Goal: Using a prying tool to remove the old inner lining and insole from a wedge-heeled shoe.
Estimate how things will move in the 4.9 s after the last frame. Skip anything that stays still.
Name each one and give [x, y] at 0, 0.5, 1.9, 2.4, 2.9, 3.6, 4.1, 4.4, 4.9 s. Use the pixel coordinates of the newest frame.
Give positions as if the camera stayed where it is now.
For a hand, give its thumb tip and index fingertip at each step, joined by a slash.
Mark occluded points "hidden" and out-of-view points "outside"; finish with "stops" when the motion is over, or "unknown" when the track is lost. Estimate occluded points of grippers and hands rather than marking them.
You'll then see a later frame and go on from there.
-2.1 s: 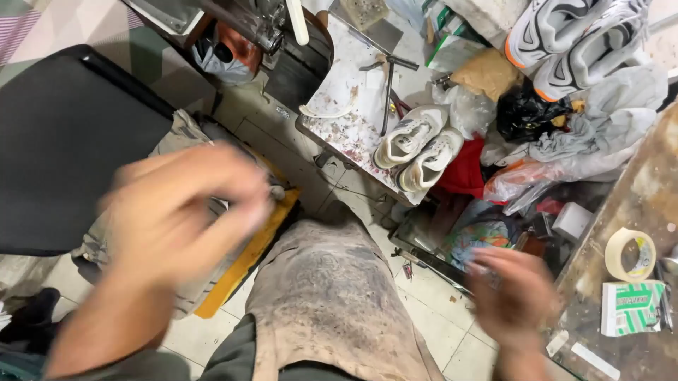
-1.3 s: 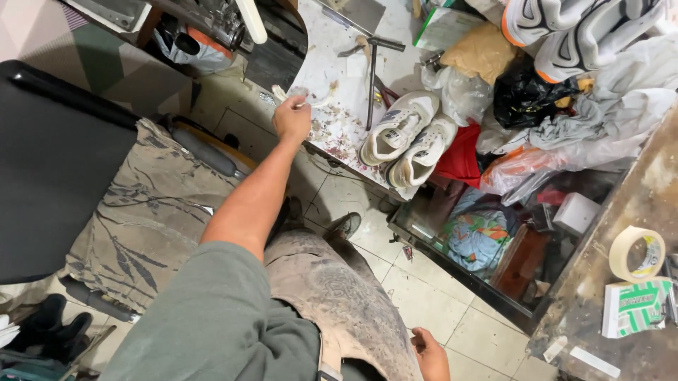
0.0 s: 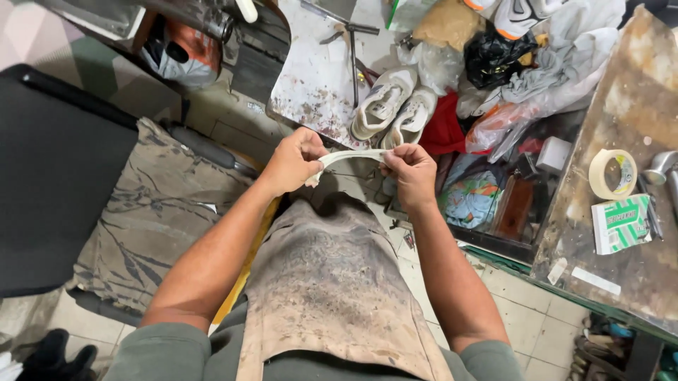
white shoe strap: [344, 156] [423, 157] outside outside outside outside outside outside outside
left hand: [325, 171]/[325, 149] [367, 153]/[376, 133] [630, 366]/[636, 379] outside outside outside outside outside outside
right hand: [386, 155]/[396, 152] [444, 171]/[456, 166] outside/[669, 378] outside outside outside outside outside outside

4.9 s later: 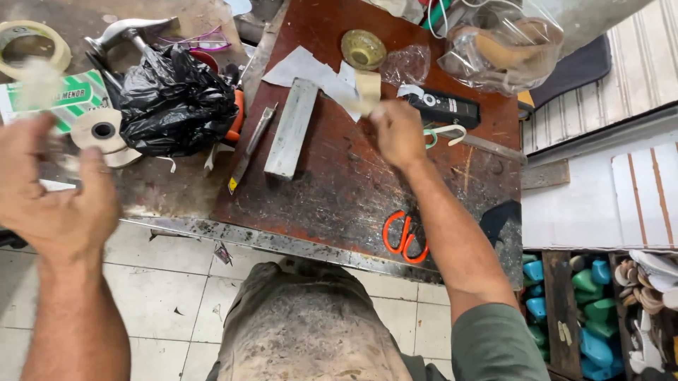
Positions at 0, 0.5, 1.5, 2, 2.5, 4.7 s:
white shoe strap: [40, 90] [93, 121] [167, 165] [233, 245] [361, 247] [508, 178]
beige leather strip: [367, 92] [371, 114] [360, 123] [360, 123] [360, 123] hidden
white material scrap: [347, 93] [345, 129] [341, 195] [341, 195] [341, 195] hidden
black leather strip: [500, 222] [500, 222] [377, 210] [277, 140] [277, 140] hidden
left hand: [89, 151]/[52, 118] [356, 196]/[353, 151] [167, 197]/[165, 167] [188, 267]/[219, 255] [336, 260]/[341, 251] [515, 208]/[509, 200]
right hand: [374, 113]/[373, 114] [377, 169]/[379, 149] [370, 181]/[377, 179] [241, 267]/[215, 216] [409, 234]/[405, 222] unknown

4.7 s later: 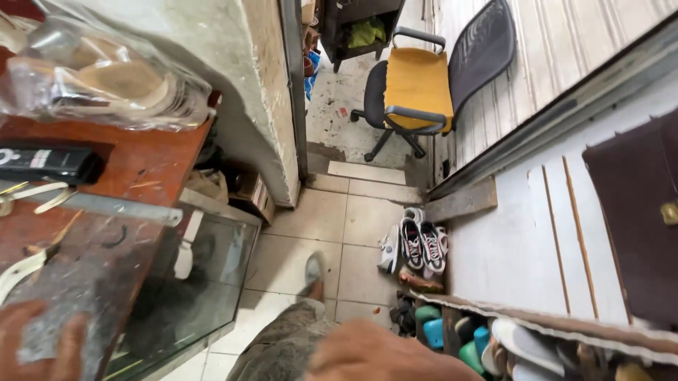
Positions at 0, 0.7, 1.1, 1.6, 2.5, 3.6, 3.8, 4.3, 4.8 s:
wedge sandal with white straps: hidden hidden hidden hidden hidden [371, 42] [370, 57] [370, 67] [369, 70]
left hand: [83, 310]/[50, 302] [337, 156]/[334, 146] [325, 138]/[314, 136] [323, 123]/[320, 130] [340, 63]/[333, 66] [370, 44]/[359, 46] [370, 59]/[360, 66] [368, 72]/[363, 79] [367, 75]/[361, 82]

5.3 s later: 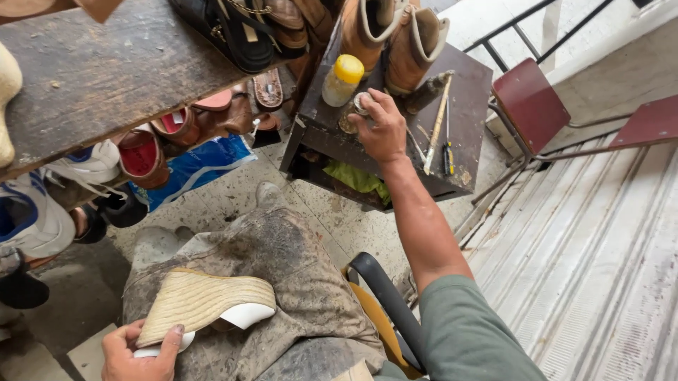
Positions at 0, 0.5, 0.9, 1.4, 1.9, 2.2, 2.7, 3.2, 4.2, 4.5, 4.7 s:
wedge sandal with white straps: [207, 306] [206, 305] [206, 305] [185, 274] [193, 280] [196, 276] [197, 272] [198, 270] [204, 260] [205, 255] [204, 261]
black and yellow screwdriver: [447, 142] [447, 142] [447, 142] [460, 143] [463, 230] [289, 296] [265, 299] [256, 299] [232, 284] [235, 290] [227, 282]
right hand: [351, 115]/[361, 99] [352, 109]/[366, 95] [394, 112]/[419, 93] [460, 152]/[464, 143] [484, 194]/[474, 194] [308, 307]/[296, 294] [288, 302]/[276, 291] [282, 305]/[269, 294] [265, 283]/[240, 285] [266, 295]/[248, 287] [271, 271]/[234, 278]

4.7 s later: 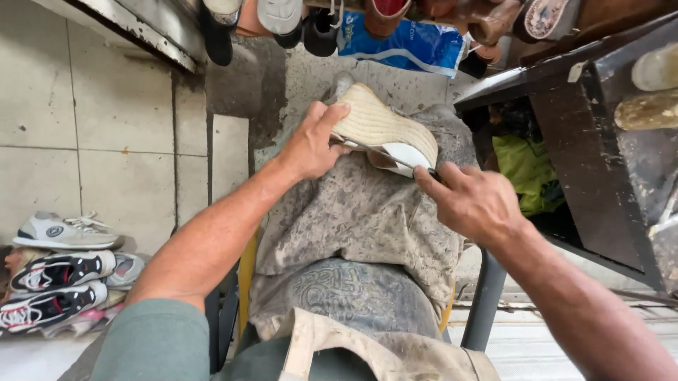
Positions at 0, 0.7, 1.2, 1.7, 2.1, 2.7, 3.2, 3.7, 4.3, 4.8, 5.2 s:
wedge sandal with white straps: [383, 129] [380, 147] [381, 150] [378, 146] [383, 145] [380, 147] [370, 149] stops
black and yellow screwdriver: [403, 163] [389, 199] [379, 206] [387, 183] [398, 182] [367, 209] [378, 206] [379, 197] [379, 197] [392, 171] [381, 192]
left hand: [348, 149]/[346, 110] [367, 125]/[349, 104] [363, 125]/[346, 108] [362, 123]/[348, 100] [372, 129]/[360, 104] [366, 121]/[353, 99] [364, 118]/[368, 109] [366, 118]/[369, 118] stops
right hand: [444, 188]/[413, 165] [406, 220]/[396, 205] [398, 229]/[391, 211] [416, 206]/[402, 192] [427, 195]/[412, 182] [376, 241]/[374, 221] [397, 228]/[389, 210] [399, 220]/[391, 202] [396, 222]/[389, 206] [434, 180]/[406, 174] [400, 214]/[392, 198]

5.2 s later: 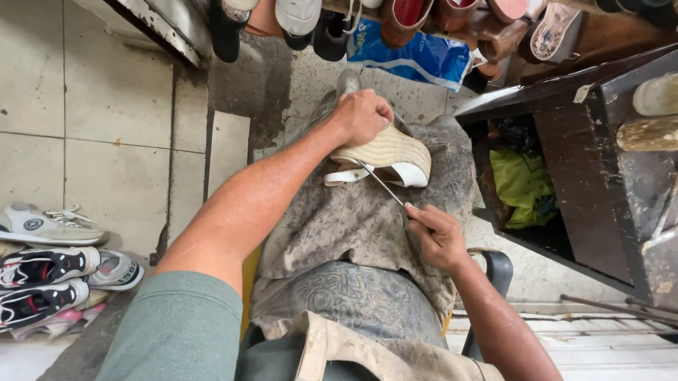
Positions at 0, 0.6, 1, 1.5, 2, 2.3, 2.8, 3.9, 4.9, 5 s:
wedge sandal with white straps: [388, 151] [386, 152] [385, 152] [388, 153] [386, 154] [389, 155] [383, 154] [382, 153] [387, 181] [386, 181]
black and yellow screwdriver: [396, 197] [412, 171] [400, 198] [406, 190] [401, 195] [398, 197] [400, 189] [421, 203] [422, 235] [430, 240]
left hand: [386, 121]/[391, 124] [374, 121]/[389, 129] [384, 123]/[389, 124] [388, 121]/[392, 124] [384, 123]/[389, 125] [388, 122]/[393, 125] [381, 120]/[389, 124] [425, 79]/[404, 118] [415, 149]/[398, 155] [419, 147]/[397, 148]
right hand: [414, 220]/[406, 203] [462, 186]/[427, 171] [419, 225]/[410, 214] [427, 211]/[418, 200] [421, 222]/[410, 207] [412, 223]/[404, 211] [429, 218]/[415, 204] [430, 234]/[429, 216] [430, 263]/[428, 243] [439, 266]/[436, 249]

